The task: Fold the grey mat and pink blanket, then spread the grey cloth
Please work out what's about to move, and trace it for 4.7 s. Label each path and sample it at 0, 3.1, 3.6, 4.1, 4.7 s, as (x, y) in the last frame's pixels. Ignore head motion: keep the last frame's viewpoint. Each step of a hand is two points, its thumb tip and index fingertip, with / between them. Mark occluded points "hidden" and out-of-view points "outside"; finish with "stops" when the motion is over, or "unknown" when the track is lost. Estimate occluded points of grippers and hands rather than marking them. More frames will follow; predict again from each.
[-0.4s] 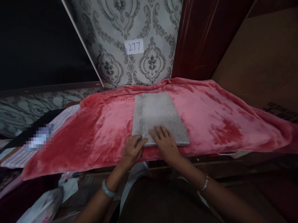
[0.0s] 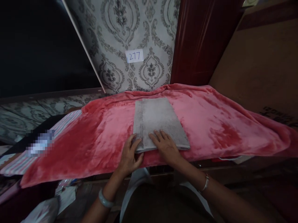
grey furry mat: (158, 123) (230, 144) (164, 125) stops
left hand: (140, 152)/(141, 139) (150, 118)/(152, 115) (136, 112)/(135, 112) (136, 117)/(132, 114) (137, 110)/(135, 104)

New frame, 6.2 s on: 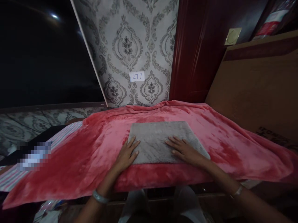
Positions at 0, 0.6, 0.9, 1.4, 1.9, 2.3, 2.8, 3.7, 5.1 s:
left hand: (138, 151)/(140, 141) (135, 151)/(138, 143) (135, 151)/(137, 144) (128, 153)/(130, 138) (127, 150)/(131, 139) (127, 148)/(132, 140) (128, 144)/(132, 138) (157, 133)/(156, 126) (157, 146)/(157, 135)
right hand: (169, 150)/(164, 141) (154, 149)/(149, 140) (162, 180)/(151, 166) (138, 146)/(136, 136) (148, 170)/(140, 157) (172, 135)/(169, 128) (181, 171)/(172, 154) (167, 126)/(163, 123) (177, 135)/(175, 128)

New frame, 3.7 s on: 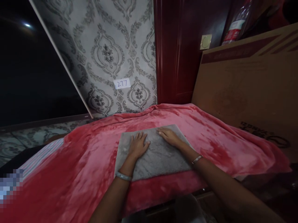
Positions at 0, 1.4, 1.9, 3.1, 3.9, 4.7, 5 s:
left hand: (149, 142)/(147, 135) (150, 157)/(149, 145) (144, 162)/(146, 148) (125, 187)/(125, 170) (119, 156)/(116, 150) (124, 147)/(125, 149) (125, 147)/(124, 148)
right hand: (158, 134)/(155, 130) (170, 142)/(167, 134) (163, 155)/(158, 144) (138, 170)/(133, 156) (192, 138)/(192, 132) (182, 137)/(180, 137) (182, 136)/(179, 135)

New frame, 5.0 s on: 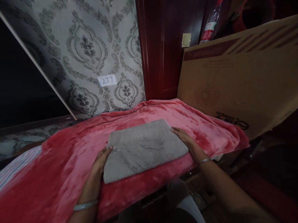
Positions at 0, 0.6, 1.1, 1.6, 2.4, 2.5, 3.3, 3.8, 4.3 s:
grey furry mat: (143, 149) (144, 149) (147, 145) (149, 155) (149, 156) (149, 156) (146, 157) (146, 157) (187, 156)
left hand: (115, 146)/(114, 148) (116, 150)/(115, 149) (112, 139)/(113, 136) (118, 137)/(118, 132) (115, 171)/(114, 167) (119, 170)/(118, 164) (121, 167)/(119, 158) (123, 161)/(118, 154) (157, 139)/(153, 129)
right hand: (169, 130)/(167, 129) (169, 131)/(168, 132) (178, 131)/(175, 129) (181, 151)/(178, 145) (151, 132)/(152, 132) (151, 133)/(152, 132) (147, 133)/(146, 134) (150, 134)/(143, 128) (223, 152)/(212, 129)

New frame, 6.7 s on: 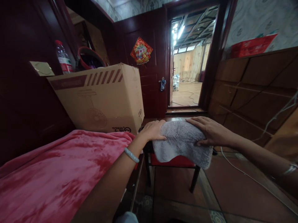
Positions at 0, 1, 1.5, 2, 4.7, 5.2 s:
pink plush blanket: (56, 173) (56, 173) (56, 173) (56, 173) outside outside
left hand: (166, 139)/(166, 125) (139, 152)/(139, 135) outside outside unknown
right hand: (193, 144)/(184, 120) (192, 137)/(186, 120) unknown

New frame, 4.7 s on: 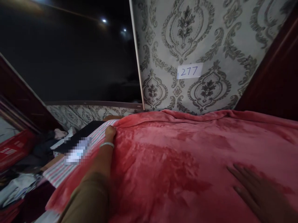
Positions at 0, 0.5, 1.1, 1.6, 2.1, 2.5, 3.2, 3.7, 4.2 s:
pink plush blanket: (186, 167) (191, 171) (191, 171) (191, 171) (195, 169) (201, 172) (203, 170) (203, 173) (197, 171)
left hand: (120, 125)/(116, 123) (144, 134)/(143, 130) (186, 138)/(183, 131) (185, 139)/(185, 133) (186, 136)/(188, 138) (189, 130)/(191, 133) (194, 130)/(195, 133) (197, 137)/(196, 139) (147, 133)/(152, 130)
right hand: (236, 190)/(232, 169) (229, 180)/(223, 164) (251, 172)/(241, 156) outside/(297, 157) (232, 146)/(227, 146) (227, 148)/(222, 139) (243, 143)/(237, 145) (237, 152)/(234, 154) unknown

